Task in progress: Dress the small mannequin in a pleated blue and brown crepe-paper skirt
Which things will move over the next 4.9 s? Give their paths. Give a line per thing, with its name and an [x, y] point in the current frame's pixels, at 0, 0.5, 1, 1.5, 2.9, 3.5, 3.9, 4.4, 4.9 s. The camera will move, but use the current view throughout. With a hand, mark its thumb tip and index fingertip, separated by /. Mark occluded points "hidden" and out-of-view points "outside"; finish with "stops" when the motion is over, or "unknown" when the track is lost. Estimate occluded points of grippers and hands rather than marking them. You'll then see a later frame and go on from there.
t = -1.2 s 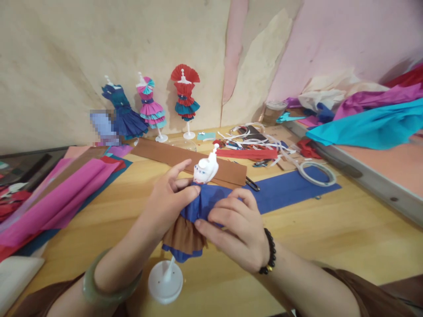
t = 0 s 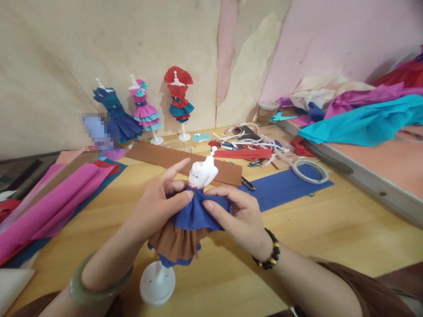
left hand: [200, 191]/[190, 160] [203, 196]/[190, 160] [204, 198]/[191, 163] [203, 196]/[192, 162] [202, 197]/[190, 161] [203, 197]/[193, 162] [206, 199]/[196, 166] [201, 196]/[194, 169] unknown
right hand: [204, 203]/[203, 200] [205, 198]/[204, 199] [204, 201]/[202, 198] [190, 220]/[205, 198] [202, 202]/[201, 200] [203, 198]/[203, 201] [203, 196]/[208, 204] [202, 193]/[212, 201] [203, 193]/[205, 197]

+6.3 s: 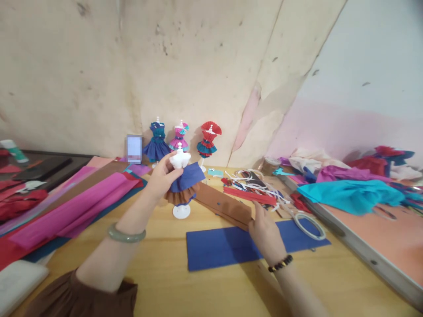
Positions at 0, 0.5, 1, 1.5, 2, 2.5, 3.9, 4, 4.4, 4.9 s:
small white mannequin with blue and brown pleated skirt: [182, 180] [178, 181] [174, 182] [178, 186] [183, 190] [186, 193] [187, 191] [188, 190] [185, 190] [183, 187]
small black scissors: [257, 221] [256, 217] [240, 204] [213, 206] [216, 201] stops
left hand: [185, 170]/[179, 153] [182, 170]/[178, 153] [173, 157]/[171, 151] [179, 155]/[180, 158] [188, 159]/[184, 154] [193, 163]/[185, 152] [190, 165]/[187, 150] [190, 165]/[188, 151] [185, 162]/[183, 146] [182, 158]/[179, 143]
right hand: [252, 219]/[248, 202] [266, 226]/[261, 211] [243, 203]/[233, 197] [204, 191]/[201, 205] [210, 188]/[204, 200] [211, 188]/[206, 202] [212, 189]/[204, 203] [212, 188]/[205, 203] [213, 190]/[206, 203] [212, 192]/[203, 203]

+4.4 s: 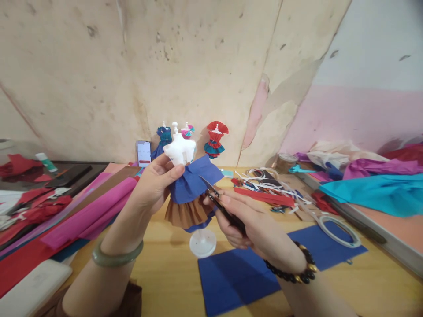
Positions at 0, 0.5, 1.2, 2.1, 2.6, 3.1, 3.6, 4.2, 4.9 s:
small white mannequin with blue and brown pleated skirt: [189, 194] [187, 191] [185, 190] [189, 192] [190, 194] [191, 194] [193, 196] [199, 198] [199, 198]
small black scissors: [224, 207] [222, 207] [225, 209] [224, 207] [225, 208] [226, 206] [224, 203] [221, 198] [220, 196]
left hand: [187, 166]/[186, 149] [184, 162]/[182, 146] [182, 161]/[180, 147] [186, 164]/[185, 149] [191, 169]/[186, 154] [192, 171]/[188, 156] [194, 174]/[191, 158] [200, 172]/[196, 159] [200, 171]/[196, 158]
right hand: [217, 194]/[211, 208] [217, 195]/[208, 208] [221, 198]/[209, 209] [220, 196]/[213, 210] [221, 196]/[210, 211] [222, 197]/[215, 211] [221, 196]/[223, 216] [220, 196]/[231, 219] [220, 193]/[232, 218]

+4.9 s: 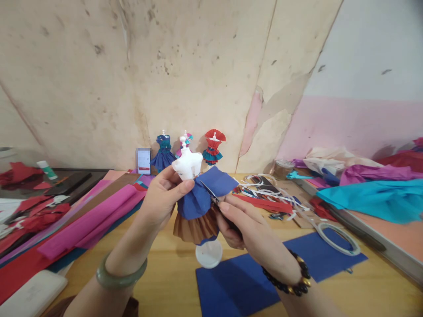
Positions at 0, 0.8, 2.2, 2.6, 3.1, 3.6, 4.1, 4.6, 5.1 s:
small white mannequin with blue and brown pleated skirt: [196, 206] [196, 206] [199, 210] [199, 210] [199, 209] [196, 208] [199, 218] [199, 216] [197, 209]
small black scissors: [216, 203] [216, 203] [216, 200] [215, 200] [215, 198] [215, 198] [225, 190] [229, 187] hidden
small blue crepe-paper offcut: [219, 182] [219, 182] [214, 187] [214, 184] [214, 187] [211, 184] [212, 197] [215, 205] hidden
left hand: [197, 180]/[193, 167] [198, 179]/[194, 162] [199, 182]/[196, 169] [198, 183]/[195, 166] [200, 184]/[196, 169] [197, 181]/[194, 169] [202, 183]/[203, 175] [206, 185]/[205, 175] [198, 185]/[198, 175]
right hand: [216, 201]/[227, 225] [215, 200]/[227, 224] [218, 201]/[219, 218] [216, 201]/[220, 218] [215, 200]/[222, 219] [218, 199]/[224, 218] [212, 201]/[215, 191] [216, 197]/[221, 202] unknown

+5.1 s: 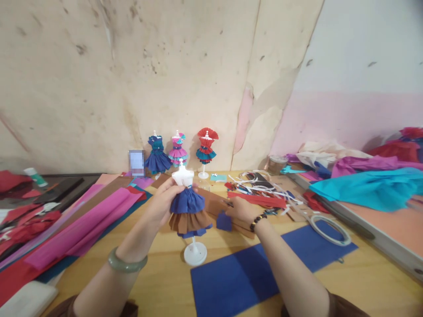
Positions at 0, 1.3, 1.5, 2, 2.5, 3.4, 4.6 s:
small white mannequin with blue and brown pleated skirt: [188, 210] [201, 210] stops
left hand: [188, 186]/[189, 176] [200, 205]/[203, 184] [200, 205]/[203, 183] [201, 202]/[203, 184] [203, 200]/[204, 185] [197, 200]/[199, 188] [200, 202]/[203, 187]

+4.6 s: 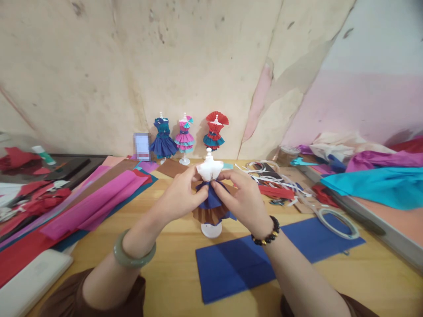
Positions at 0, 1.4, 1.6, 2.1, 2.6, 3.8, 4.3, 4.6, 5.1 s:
left hand: [208, 187]/[211, 172] [209, 187]/[209, 169] [210, 188]/[210, 167] [213, 191]/[214, 165] [215, 193]/[201, 154] stops
right hand: [214, 182]/[215, 182] [214, 186]/[217, 180] [214, 186]/[215, 173] [214, 185]/[213, 178] [214, 186]/[214, 178] [216, 184]/[212, 176] [220, 182]/[210, 176] [220, 182]/[215, 181] [223, 182]/[212, 179]

